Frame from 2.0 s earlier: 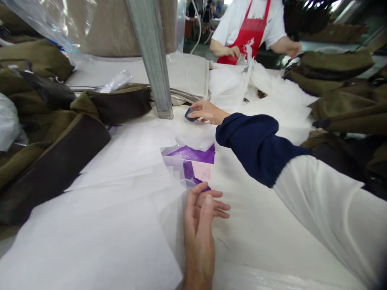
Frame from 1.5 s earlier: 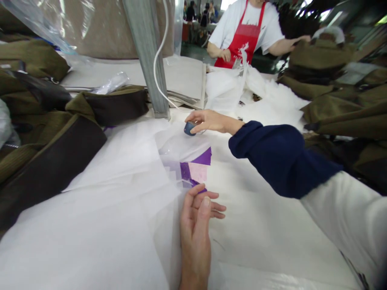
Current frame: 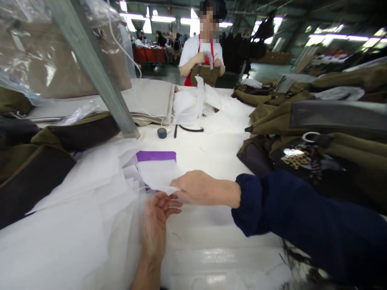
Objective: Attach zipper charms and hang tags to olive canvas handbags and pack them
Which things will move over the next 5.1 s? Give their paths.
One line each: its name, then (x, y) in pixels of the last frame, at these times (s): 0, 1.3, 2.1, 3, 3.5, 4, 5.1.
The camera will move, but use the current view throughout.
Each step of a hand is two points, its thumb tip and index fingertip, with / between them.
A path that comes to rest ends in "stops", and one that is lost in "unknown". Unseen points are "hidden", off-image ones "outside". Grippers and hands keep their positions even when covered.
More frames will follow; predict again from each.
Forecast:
white tissue sheet: (160, 175) hidden outside stops
olive canvas handbag: (266, 157) (266, 157) (287, 148) outside (191, 271) outside outside

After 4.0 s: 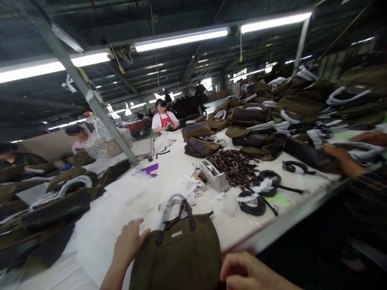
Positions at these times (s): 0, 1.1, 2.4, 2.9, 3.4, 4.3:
olive canvas handbag: (178, 254) (172, 250) (174, 233) (175, 231) (179, 243) (165, 259)
patterned bag charm with dark strap: (180, 213) hidden hidden hidden (194, 239) (189, 235)
left hand: (150, 226)/(146, 221) (181, 205)/(182, 204) (188, 223)/(187, 223) (193, 231)/(180, 234) (190, 233)/(183, 233) (187, 230)/(185, 237)

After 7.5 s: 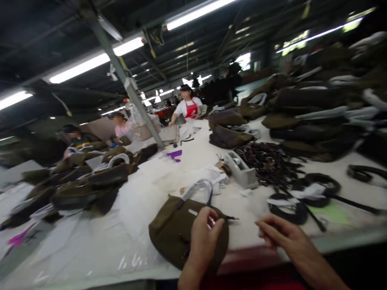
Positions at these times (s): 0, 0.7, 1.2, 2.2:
patterned bag charm with dark strap: (213, 220) (204, 221) (204, 222) (207, 221)
left hand: (224, 223)/(222, 223) (202, 213)/(203, 219) (204, 214)/(203, 220) (202, 213)/(206, 213)
right hand: (260, 224)/(257, 228) (219, 220)/(219, 221) (216, 215)/(214, 218) (213, 214)/(209, 211)

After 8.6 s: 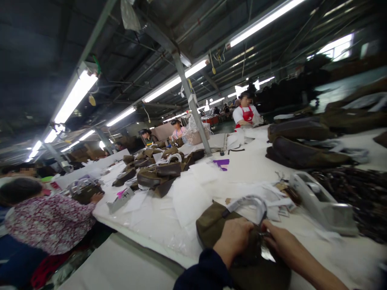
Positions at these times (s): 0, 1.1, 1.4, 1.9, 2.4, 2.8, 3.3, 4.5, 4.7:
patterned bag charm with dark strap: (265, 246) (248, 251) (252, 245) (258, 235) (256, 235) hidden hidden (273, 238) (269, 235)
left hand: (248, 230)/(252, 234) (253, 228)/(254, 231) (253, 230)/(255, 231) (256, 228)/(260, 228) (258, 227)/(259, 230) (252, 229)/(256, 230) (248, 228)/(252, 229) (252, 227)/(251, 227) (255, 226)/(253, 226)
right hand: (263, 236)/(260, 232) (257, 235)/(256, 235) (261, 234)/(258, 232) (263, 230)/(261, 227) (259, 224)/(259, 227) (257, 225)/(254, 225) (260, 228)/(257, 227) (273, 229)/(268, 229) unknown

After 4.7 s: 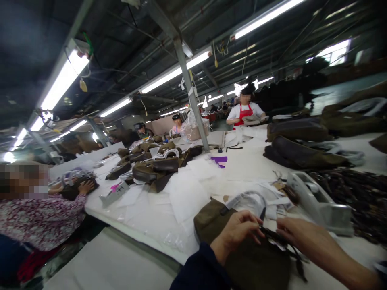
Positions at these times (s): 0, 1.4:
patterned bag charm with dark strap: (275, 238) (264, 240)

